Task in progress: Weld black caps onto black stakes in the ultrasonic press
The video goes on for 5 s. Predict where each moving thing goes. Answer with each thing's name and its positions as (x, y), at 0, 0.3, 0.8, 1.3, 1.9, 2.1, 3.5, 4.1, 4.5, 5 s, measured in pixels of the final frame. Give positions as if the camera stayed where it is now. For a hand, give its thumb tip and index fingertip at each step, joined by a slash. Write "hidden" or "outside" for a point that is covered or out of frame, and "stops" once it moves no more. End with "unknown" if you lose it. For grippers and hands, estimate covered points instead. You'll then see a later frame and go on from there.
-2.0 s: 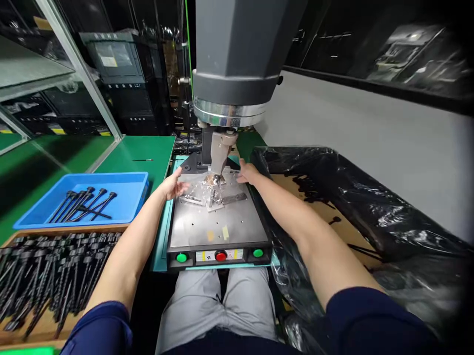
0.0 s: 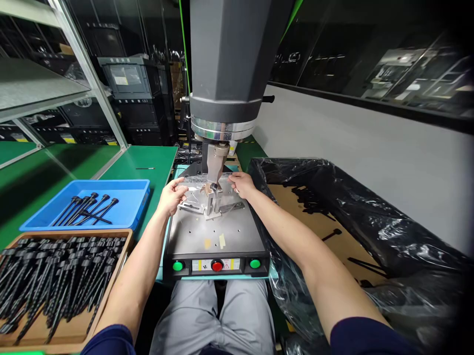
left hand: (189, 187)/(184, 179) (189, 188)/(187, 182) (190, 187)/(187, 182) (189, 188)/(186, 183) (173, 184)/(166, 182) (163, 207)/(157, 203) (176, 264)/(167, 242) (186, 224)/(176, 212) (192, 211)/(189, 211) (192, 209)/(188, 212)
right hand: (228, 175)/(231, 174) (228, 176)/(231, 177) (228, 177)/(229, 178) (227, 176)/(229, 178) (246, 172)/(243, 181) (257, 204)/(256, 205) (255, 263)/(267, 246) (243, 222)/(246, 212) (226, 205)/(228, 204) (242, 201)/(240, 202)

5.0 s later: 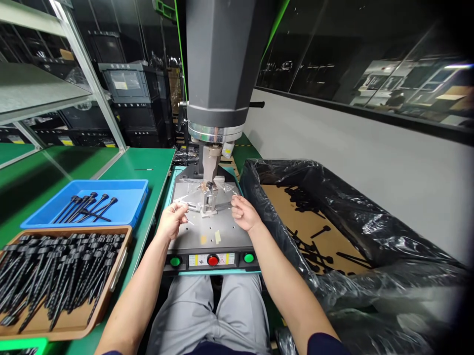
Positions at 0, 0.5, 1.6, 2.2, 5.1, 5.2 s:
black plastic stake: (210, 190) (210, 190) (220, 268) (214, 253) hidden hidden
left hand: (189, 205)/(185, 208) (195, 205)/(193, 207) (197, 221)/(194, 217) (215, 263)/(216, 251) outside outside
right hand: (235, 198)/(234, 199) (210, 194)/(211, 191) (220, 254)/(218, 246) (216, 254)/(220, 242) unknown

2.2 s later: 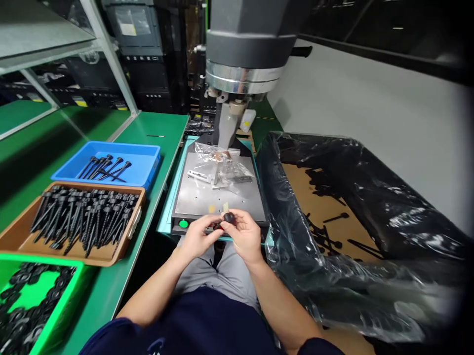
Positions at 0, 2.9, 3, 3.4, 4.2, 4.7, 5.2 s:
black plastic stake: hidden hidden hidden hidden (217, 224) (216, 227) (222, 232)
round black cap: hidden hidden hidden (50, 275) (210, 220) (212, 218) (216, 219)
left hand: (222, 230)/(224, 220) (66, 290)/(64, 282) (69, 288)/(70, 279) (50, 271)/(61, 269) (208, 224)/(211, 215) (210, 222)/(216, 215) (212, 222)/(220, 216)

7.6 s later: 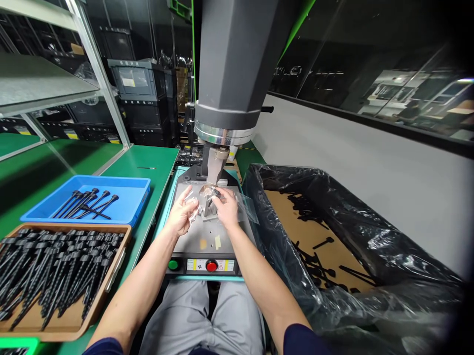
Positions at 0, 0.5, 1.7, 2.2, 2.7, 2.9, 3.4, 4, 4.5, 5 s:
clear plastic film: (218, 202) (213, 199) (209, 201) stops
left hand: (200, 202)/(191, 187) (196, 199)/(188, 186) (198, 207)/(187, 192) (197, 208)/(189, 196) (176, 214)/(170, 209) (164, 243)/(153, 231) (171, 264)/(163, 246) (169, 261)/(164, 247) (193, 237)/(187, 220) (191, 219)/(196, 217)
right hand: (215, 197)/(215, 189) (212, 189)/(211, 184) (231, 211)/(224, 212) (230, 214)/(223, 215) (235, 231)/(232, 230) (253, 251)/(256, 245) (251, 267)/(261, 254) (250, 267)/(261, 253) (256, 264)/(263, 255) (219, 249)/(219, 244)

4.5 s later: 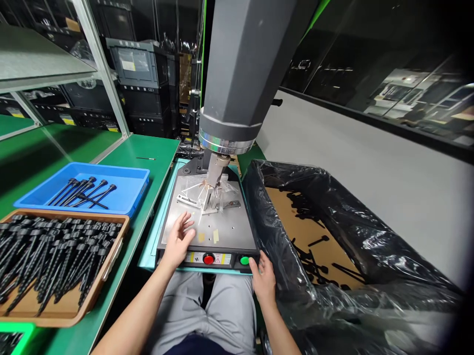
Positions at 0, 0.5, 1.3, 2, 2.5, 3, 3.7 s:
black plastic stake: (209, 195) (209, 195) (216, 188) (216, 218) (227, 243) (222, 241) (162, 260)
round black cap: hidden hidden (215, 182) (223, 207) (226, 240) (225, 232) (168, 246)
left hand: (192, 230)/(186, 213) (191, 212)/(195, 211) (206, 209)/(203, 198) (207, 215)/(204, 203) (195, 240)/(189, 228) (220, 253)/(220, 250) (164, 274)/(165, 270)
right hand: (253, 259)/(260, 250) (217, 243)/(218, 238) (216, 189)/(217, 180) (222, 210)/(223, 206) (219, 244)/(224, 234) (225, 241)/(227, 228) (201, 254)/(203, 240)

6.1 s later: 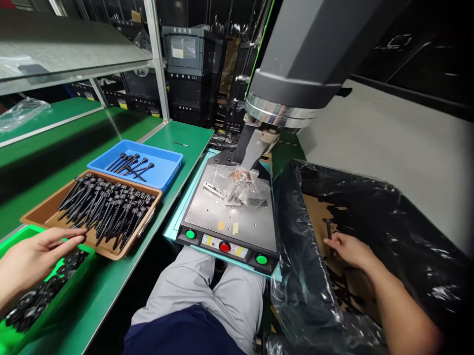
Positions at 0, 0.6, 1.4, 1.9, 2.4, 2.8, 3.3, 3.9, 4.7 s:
black plastic stake: (330, 235) (251, 249) (234, 241) (237, 252) (240, 249) (235, 245) (226, 205) (243, 180) (240, 180)
round black cap: hidden (233, 218) (233, 226) (237, 233) (240, 231) (234, 224) (240, 201) (246, 176) (244, 173)
right hand: (325, 230)/(336, 237) (250, 255)/(244, 251) (231, 252)/(227, 249) (234, 240)/(231, 237) (242, 232)/(239, 228) (237, 223)/(234, 219) (229, 194)/(227, 189) (243, 178)/(246, 174) (245, 175)/(246, 170)

